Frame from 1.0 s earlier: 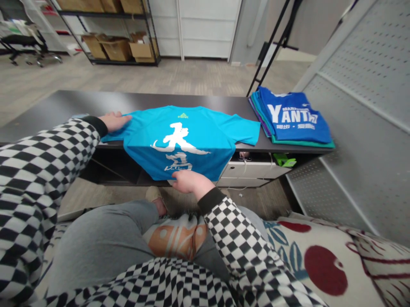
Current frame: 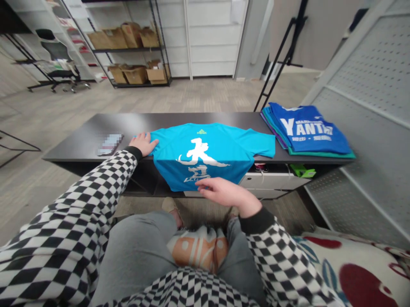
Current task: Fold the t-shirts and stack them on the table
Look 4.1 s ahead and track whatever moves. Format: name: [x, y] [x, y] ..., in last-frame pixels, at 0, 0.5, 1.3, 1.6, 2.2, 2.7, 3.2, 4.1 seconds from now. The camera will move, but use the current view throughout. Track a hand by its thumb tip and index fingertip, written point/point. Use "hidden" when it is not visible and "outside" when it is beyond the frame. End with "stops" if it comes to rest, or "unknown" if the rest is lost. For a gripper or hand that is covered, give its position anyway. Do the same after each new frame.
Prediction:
left hand: [158, 139]/[149, 133] [158, 138]/[150, 131] [149, 143]/[151, 136] [168, 173]/[168, 154] [162, 170]/[162, 154] [180, 152]/[176, 141] [183, 140]/[176, 131] [183, 129]/[178, 121]
right hand: [202, 189]/[195, 185] [238, 139]/[242, 133] [234, 146]/[233, 137] [220, 172]/[219, 154] [221, 172]/[219, 154] [217, 143]/[223, 134] [215, 140]/[223, 132] [213, 129]/[221, 123]

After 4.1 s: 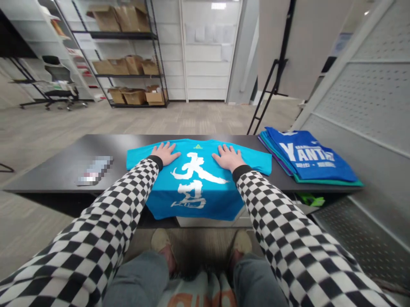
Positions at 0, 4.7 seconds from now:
right hand: [213, 153]/[220, 145] [202, 146]/[207, 139]

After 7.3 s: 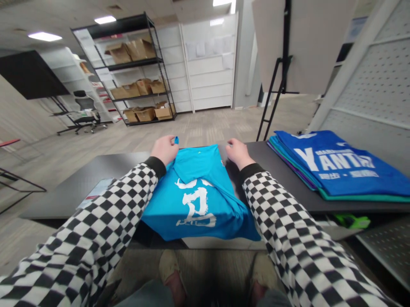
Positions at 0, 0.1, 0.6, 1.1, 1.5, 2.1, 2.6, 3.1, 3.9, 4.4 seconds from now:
turquoise t-shirt with white print: [197, 192] [201, 192] [209, 193] [202, 195] [199, 192] [207, 192] [210, 187] [210, 189] [211, 188] [207, 190]
left hand: [174, 145]/[175, 139] [189, 146]/[192, 145] [218, 160]/[217, 156] [205, 158]/[208, 155] [166, 195]/[163, 191] [155, 217]/[154, 221] [174, 225]/[172, 232] [162, 211]/[160, 231] [175, 231]/[169, 237] [171, 222]/[166, 235]
right hand: [229, 146]/[227, 143] [229, 147]/[227, 143] [226, 147]/[224, 146] [224, 149]/[221, 149] [217, 165]/[220, 165] [216, 154]/[213, 152] [161, 208]/[175, 219] [177, 208]/[184, 211] [185, 226]/[194, 210] [189, 220]/[191, 215]

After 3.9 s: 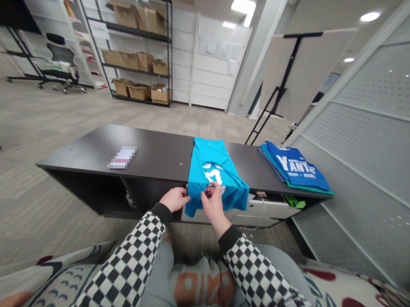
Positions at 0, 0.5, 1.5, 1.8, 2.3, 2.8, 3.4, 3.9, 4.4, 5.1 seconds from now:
turquoise t-shirt with white print: [213, 173] [211, 174] [206, 168] [208, 171] [207, 173] [207, 173] [205, 173] [210, 173] [209, 174] [212, 168]
left hand: [191, 197]/[186, 200] [190, 189]/[184, 198] [238, 197]/[239, 194] [228, 204]/[234, 202] [242, 192]/[235, 195] [233, 191]/[226, 198] [226, 205]/[219, 203] [189, 142]/[189, 142] [195, 140]/[197, 140] [196, 137]/[197, 139]
right hand: [203, 192]/[209, 183] [210, 187]/[210, 185] [244, 194]/[247, 197] [240, 199]/[244, 205] [241, 189]/[237, 192] [246, 183]/[240, 183] [246, 182]/[241, 183] [236, 147]/[232, 146] [223, 143]/[220, 142] [198, 168]/[205, 173]

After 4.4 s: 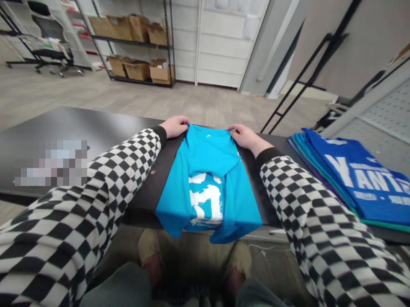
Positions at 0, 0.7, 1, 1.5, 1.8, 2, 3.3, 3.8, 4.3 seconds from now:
left hand: [187, 128]/[191, 128] [187, 125]/[190, 128] [190, 128]/[191, 129] [188, 126]/[190, 129] [192, 130]/[188, 130] [190, 126]/[188, 130] [189, 126]/[186, 130] [189, 125]/[185, 130] [196, 124]/[194, 125]
right hand: [231, 132]/[227, 131] [181, 181]/[193, 188] [182, 181]/[188, 188] [171, 192]/[173, 186] [225, 150]/[221, 149] [236, 135]/[232, 133] unknown

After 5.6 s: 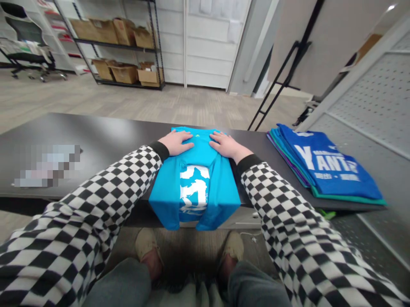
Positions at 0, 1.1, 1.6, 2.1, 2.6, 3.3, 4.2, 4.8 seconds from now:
left hand: [193, 144]/[195, 136] [214, 213]/[210, 218] [213, 213]/[207, 211] unknown

